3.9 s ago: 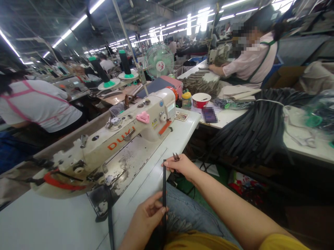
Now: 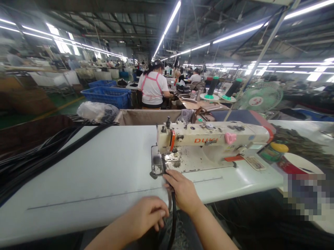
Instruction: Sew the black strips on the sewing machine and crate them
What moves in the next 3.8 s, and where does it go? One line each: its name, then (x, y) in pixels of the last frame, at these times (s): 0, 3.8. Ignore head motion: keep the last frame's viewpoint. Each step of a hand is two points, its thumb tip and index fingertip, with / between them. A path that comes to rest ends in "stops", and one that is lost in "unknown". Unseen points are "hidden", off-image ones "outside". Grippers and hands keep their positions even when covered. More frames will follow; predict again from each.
black strip: (173, 212) (159, 142)
left hand: (166, 211)/(169, 216) (164, 178)/(170, 172)

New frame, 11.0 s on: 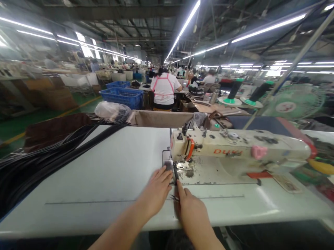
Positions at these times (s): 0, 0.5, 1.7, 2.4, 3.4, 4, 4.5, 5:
black strip: (176, 177) (179, 198) (175, 174) (171, 154) (169, 131) (152, 140) (146, 144) (150, 150)
small thread snips: (175, 198) (240, 167) (207, 188) hidden hidden (208, 190) stops
left hand: (169, 185)/(174, 175) (175, 191)/(177, 178) (176, 190)/(176, 176) (175, 183)/(175, 170) (173, 160)/(178, 158) (169, 163)/(172, 160) (166, 165)/(170, 164) (167, 170)/(169, 170)
right hand: (184, 198)/(177, 183) (234, 155)/(229, 145) (202, 180)/(202, 190) (201, 182)/(200, 191) (202, 181)/(201, 191) (202, 182)/(201, 192) (202, 182)/(202, 193) (201, 182)/(203, 194)

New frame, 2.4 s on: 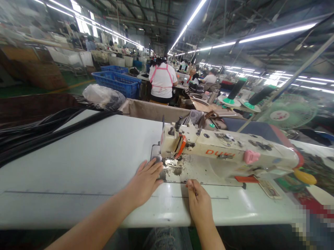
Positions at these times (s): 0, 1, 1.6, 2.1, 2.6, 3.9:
black strip: (161, 149) (163, 125) (144, 133) (136, 136) (140, 143) (132, 161)
small thread snips: hidden hidden (194, 190) (194, 189) (193, 189) (175, 198)
left hand: (162, 179)/(164, 166) (163, 155)/(168, 154) (159, 158)/(162, 155) (155, 159)/(159, 159) (155, 164)/(157, 165) (156, 197)/(162, 191)
right hand: (188, 181)/(187, 190) (190, 180)/(188, 190) (189, 181)/(187, 191) (189, 181)/(188, 192) (189, 181)/(189, 193) (173, 194)/(167, 178)

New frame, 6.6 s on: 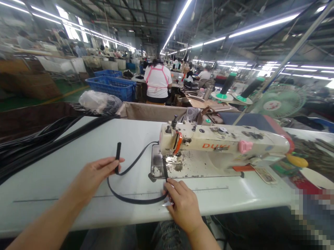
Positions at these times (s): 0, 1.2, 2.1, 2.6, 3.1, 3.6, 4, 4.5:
black strip: (137, 201) (150, 223) (150, 225) (166, 215) (184, 192) (191, 185) (190, 183) (189, 182)
small thread snips: (170, 202) (170, 201) (169, 201) (193, 210) (210, 225) (208, 213) (204, 211) (205, 211)
left hand: (119, 160)/(122, 159) (150, 196)/(147, 175) (151, 199)/(147, 177) (170, 205)/(164, 199) (183, 218)/(177, 215) (187, 246)/(185, 224) (190, 249)/(185, 223) outside/(184, 222)
right hand: (170, 198)/(164, 185) (169, 194)/(164, 185) (170, 194)/(164, 185) (188, 201)/(182, 193) (200, 218)/(193, 223) (196, 208)/(200, 216) (194, 206)/(196, 212) (194, 206)/(197, 213)

